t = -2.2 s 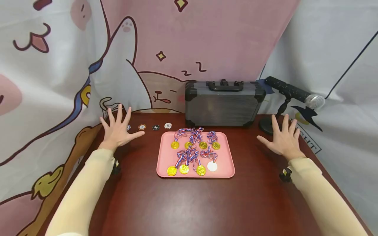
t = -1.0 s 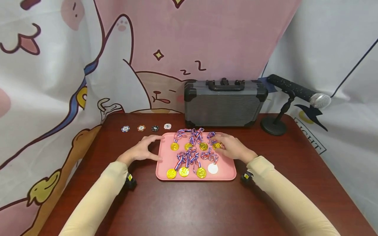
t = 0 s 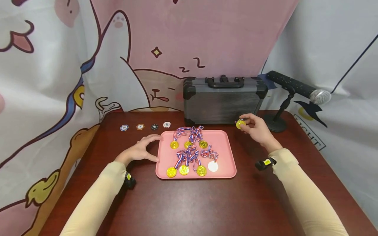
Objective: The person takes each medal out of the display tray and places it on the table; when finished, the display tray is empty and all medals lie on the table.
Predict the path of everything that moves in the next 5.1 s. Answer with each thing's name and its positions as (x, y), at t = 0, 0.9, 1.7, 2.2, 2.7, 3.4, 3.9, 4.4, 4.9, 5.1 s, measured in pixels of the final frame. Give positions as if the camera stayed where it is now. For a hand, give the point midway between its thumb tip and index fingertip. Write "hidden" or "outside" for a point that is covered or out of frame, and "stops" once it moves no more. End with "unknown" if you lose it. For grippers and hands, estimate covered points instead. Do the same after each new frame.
gold medal with striped ribbon: (240, 124) (233, 139) stops
gold medal with striped ribbon: (203, 144) (203, 144) (203, 144) (203, 143) (210, 142) (220, 132) (248, 117) (246, 136) (243, 139) (244, 139)
right hand: (244, 123) (238, 137) (209, 140) (206, 141) (210, 140) (222, 130) (252, 114) (251, 133) stops

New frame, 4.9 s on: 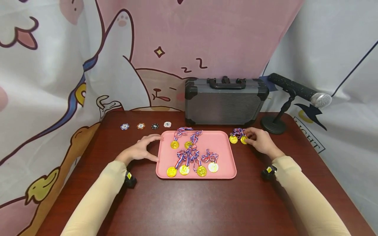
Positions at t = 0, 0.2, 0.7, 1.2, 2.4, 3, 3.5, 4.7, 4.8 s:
gold medal with striped ribbon: (188, 145) (188, 145) (188, 145) (188, 145) (188, 144) (194, 140) (217, 131) (255, 140) (255, 140)
right hand: (249, 136) (250, 135) (232, 131) (199, 138) (192, 145) (198, 142) (221, 130) (261, 138) (260, 138)

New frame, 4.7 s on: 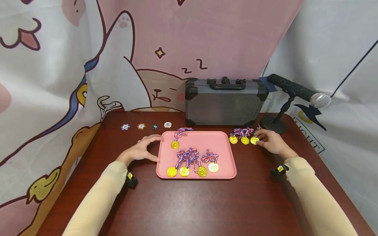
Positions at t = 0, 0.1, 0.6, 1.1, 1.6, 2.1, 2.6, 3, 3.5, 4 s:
gold medal with striped ribbon: (175, 145) (175, 145) (175, 145) (175, 145) (175, 145) (175, 145) (178, 143) (190, 137) (235, 122) (267, 120)
right hand: (260, 138) (260, 138) (255, 134) (217, 132) (187, 139) (177, 143) (180, 146) (192, 136) (239, 120) (272, 118)

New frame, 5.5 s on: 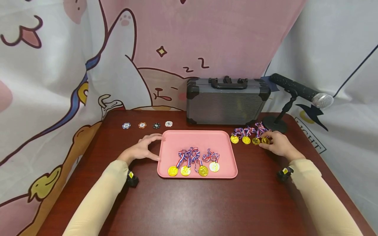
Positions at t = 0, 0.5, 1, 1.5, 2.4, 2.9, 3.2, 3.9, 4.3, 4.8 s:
gold medal with striped ribbon: (214, 167) (214, 167) (214, 167) (214, 167) (227, 156) (242, 151) (242, 161) (241, 164) stops
right hand: (265, 142) (266, 139) (235, 152) (220, 166) (231, 155) (247, 149) (247, 159) (247, 158) (233, 156) (206, 171)

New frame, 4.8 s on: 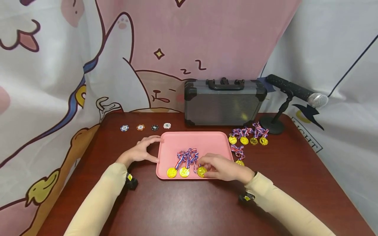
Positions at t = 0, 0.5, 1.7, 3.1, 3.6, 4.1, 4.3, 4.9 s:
gold medal with striped ribbon: (202, 172) (202, 172) (247, 142) (251, 164) stops
right hand: (204, 171) (201, 175) (249, 141) (253, 163) (253, 153) (220, 158) (207, 162) (187, 173)

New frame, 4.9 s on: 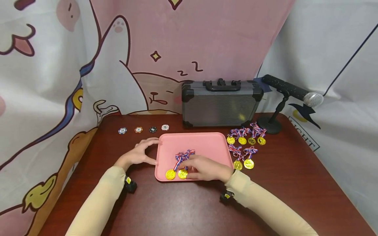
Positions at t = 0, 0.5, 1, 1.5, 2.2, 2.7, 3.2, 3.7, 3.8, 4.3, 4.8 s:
gold medal with striped ribbon: (183, 174) (188, 174) (217, 151) (259, 139) (259, 160) stops
right hand: (186, 175) (192, 174) (221, 151) (263, 139) (263, 159) (263, 158) (236, 151) (193, 164) (186, 167) (175, 177) (174, 177)

